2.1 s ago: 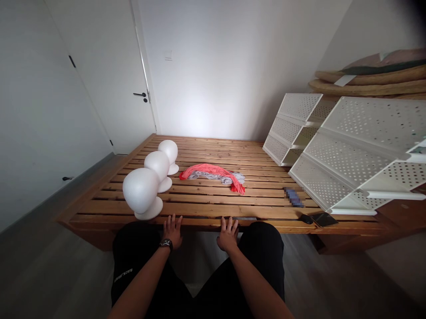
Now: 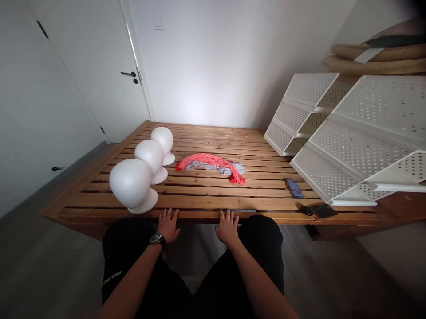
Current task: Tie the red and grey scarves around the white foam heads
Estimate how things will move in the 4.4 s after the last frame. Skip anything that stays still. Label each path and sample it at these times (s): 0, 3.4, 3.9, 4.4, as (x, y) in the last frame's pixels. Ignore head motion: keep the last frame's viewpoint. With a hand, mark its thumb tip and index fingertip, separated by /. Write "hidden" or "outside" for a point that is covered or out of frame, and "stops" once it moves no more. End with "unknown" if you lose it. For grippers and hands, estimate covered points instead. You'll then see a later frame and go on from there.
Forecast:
coral red scarf: (210, 159) (210, 159) (210, 159) (211, 147)
left hand: (178, 228)/(177, 210) (188, 195)/(180, 187) unknown

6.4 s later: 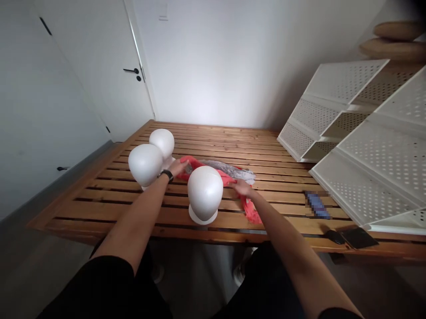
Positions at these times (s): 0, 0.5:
coral red scarf: (226, 179) (185, 213)
right hand: (228, 184)/(233, 186) (215, 221)/(223, 213)

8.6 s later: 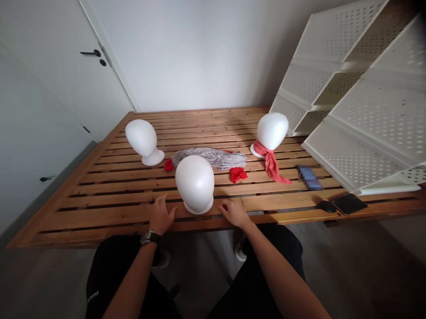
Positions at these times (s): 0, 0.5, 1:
left hand: (178, 206)/(168, 192) (181, 163)/(181, 163) unknown

